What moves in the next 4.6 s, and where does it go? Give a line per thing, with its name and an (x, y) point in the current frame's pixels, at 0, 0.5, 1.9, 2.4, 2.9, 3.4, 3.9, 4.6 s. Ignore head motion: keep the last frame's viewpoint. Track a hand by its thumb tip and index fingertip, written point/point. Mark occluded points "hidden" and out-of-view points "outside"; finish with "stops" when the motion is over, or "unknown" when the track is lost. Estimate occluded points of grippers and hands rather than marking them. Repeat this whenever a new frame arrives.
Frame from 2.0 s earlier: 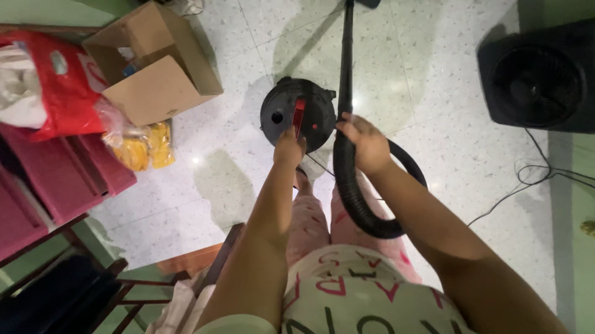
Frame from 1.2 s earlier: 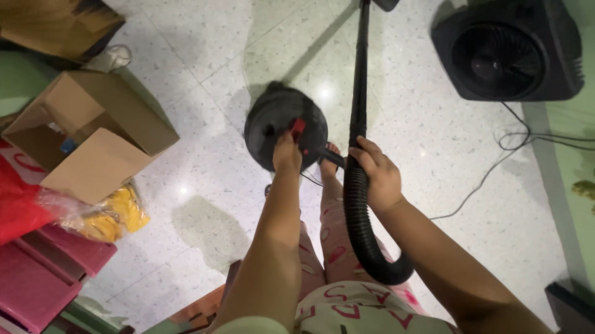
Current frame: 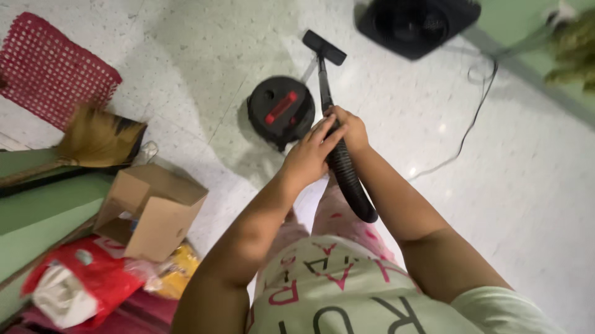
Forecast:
black vacuum wand with hose and floor nozzle: (326, 100) (339, 139) (345, 184) (372, 161) (407, 136) (374, 178) (360, 167) (392, 138)
left hand: (327, 161)/(341, 129) (337, 189)/(354, 170) (343, 235)/(363, 217) (363, 215)/(388, 198) (400, 188)/(426, 169) (370, 225)/(390, 210) (349, 215)/(370, 201) (286, 124)/(279, 108)
right hand: (330, 122)/(329, 114) (338, 160)/(335, 152) (342, 208)/(345, 197) (368, 189)/(370, 178) (413, 159)/(408, 147) (371, 213)/(377, 186) (359, 184)/(357, 180) (389, 171)/(391, 158)

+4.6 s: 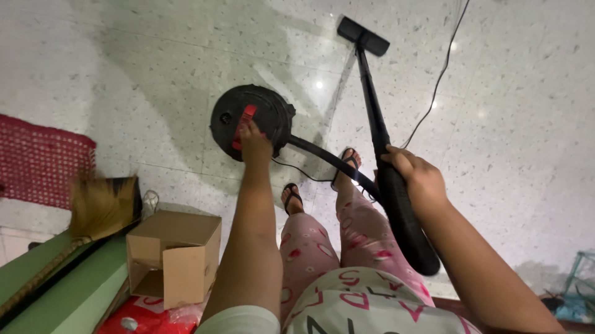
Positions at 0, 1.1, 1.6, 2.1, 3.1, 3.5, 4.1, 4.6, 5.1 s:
black vacuum canister with red handle: (250, 122) (325, 112) (371, 123) stops
black vacuum wand with hose and floor nozzle: (378, 130) (398, 163) (452, 162) (520, 55) (545, 71) (562, 91) (528, 109) (460, 194) (524, 233)
left hand: (264, 135)/(250, 121) (324, 126)/(321, 110) (440, 211)/(488, 207) (499, 113)/(545, 102) (502, 142)/(521, 106) (534, 148)/(570, 107) (495, 148)/(492, 126) (462, 201)/(445, 198) (523, 267)/(507, 245)
right hand: (387, 173)/(385, 156) (405, 209)/(400, 196) (462, 187)/(447, 178) (525, 87)/(511, 74) (542, 106)/(533, 112) (579, 153)/(565, 161) (519, 139)/(511, 145) (456, 264)/(465, 249) (547, 258)/(515, 241)

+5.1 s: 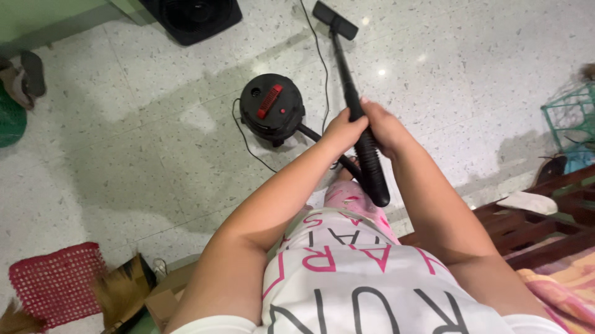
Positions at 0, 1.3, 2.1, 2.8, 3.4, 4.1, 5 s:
black vacuum wand with hose and floor nozzle: (351, 96) (401, 50) (366, 3) outside outside outside outside
left hand: (366, 118)/(362, 114) (413, 63)/(400, 62) (363, 53)/(357, 51) outside outside outside outside
right hand: (366, 100)/(356, 106) (415, 56)/(412, 59) (363, 17)/(367, 33) outside outside outside outside

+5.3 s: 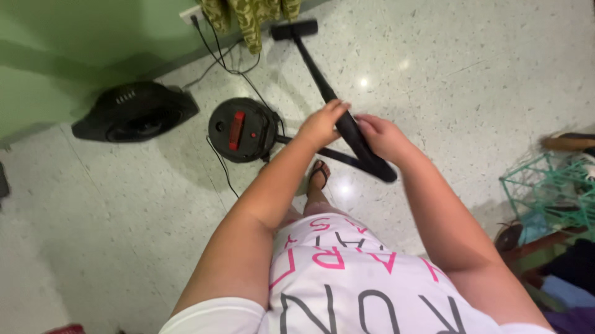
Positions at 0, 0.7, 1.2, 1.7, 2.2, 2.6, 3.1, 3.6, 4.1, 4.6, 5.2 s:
black vacuum wand with hose and floor nozzle: (330, 96) (322, 93) (336, 73) (359, 133) (362, 137) (383, 68) (393, 81) (383, 163) (380, 96) (365, 70) (394, 163)
left hand: (343, 133)/(350, 105) (337, 129)/(342, 103) (361, 104)/(356, 81) (377, 159)/(375, 133) (368, 170)/(362, 154) (415, 126)/(376, 93) (423, 139)/(394, 105) (395, 197)/(401, 178) (398, 134)/(398, 110) (385, 126)/(378, 100) (398, 185)/(397, 161)
right hand: (361, 126)/(356, 118) (338, 141)/(340, 107) (370, 103)/(362, 88) (383, 171)/(363, 164) (378, 168)/(365, 159) (395, 95)/(384, 87) (395, 106)/(396, 85) (392, 178)/(395, 161) (396, 117)/(392, 102) (376, 90)/(373, 75) (393, 174)/(395, 154)

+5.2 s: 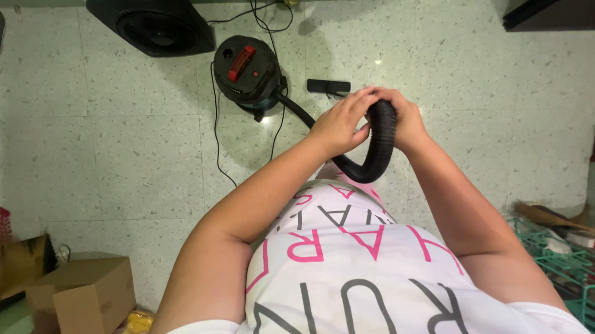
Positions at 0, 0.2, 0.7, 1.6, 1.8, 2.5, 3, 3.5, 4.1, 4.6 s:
black vacuum wand with hose and floor nozzle: (372, 104) (356, 77) (360, 12) (359, 98) (347, 68) (371, 56) (371, 136) (372, 69) (401, 44) (388, 136)
left hand: (368, 127)/(375, 97) (366, 113)/(374, 81) (357, 78)/(357, 49) (353, 119)/(369, 85) (346, 110)/(353, 75) (355, 105)/(362, 73) (388, 158)/(385, 118) (387, 108)/(377, 76) (398, 115)/(392, 90) (402, 184)/(394, 140)
right hand: (368, 118)/(376, 96) (366, 98)/(374, 78) (366, 33)/(370, 14) (356, 110)/(360, 91) (355, 87)/(359, 67) (376, 76)/(379, 58) (374, 145)/(375, 128) (378, 88)/(375, 74) (410, 61)/(405, 51) (396, 150)/(397, 139)

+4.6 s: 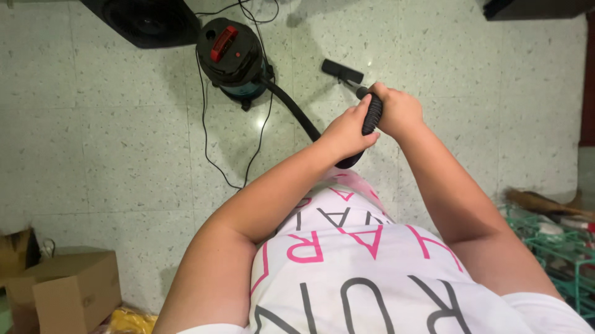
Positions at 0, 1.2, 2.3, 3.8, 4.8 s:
black vacuum wand with hose and floor nozzle: (362, 92) (407, 26) (387, 74) outside (415, 48)
left hand: (377, 139)/(367, 95) (418, 68)/(398, 38) (396, 122)/(390, 80) (482, 57)/(460, 40) (444, 72)/(441, 46)
right hand: (371, 107)/(372, 97) (446, 99)/(454, 80) (389, 91)/(393, 76) (453, 21)/outside (429, 84)/(426, 64)

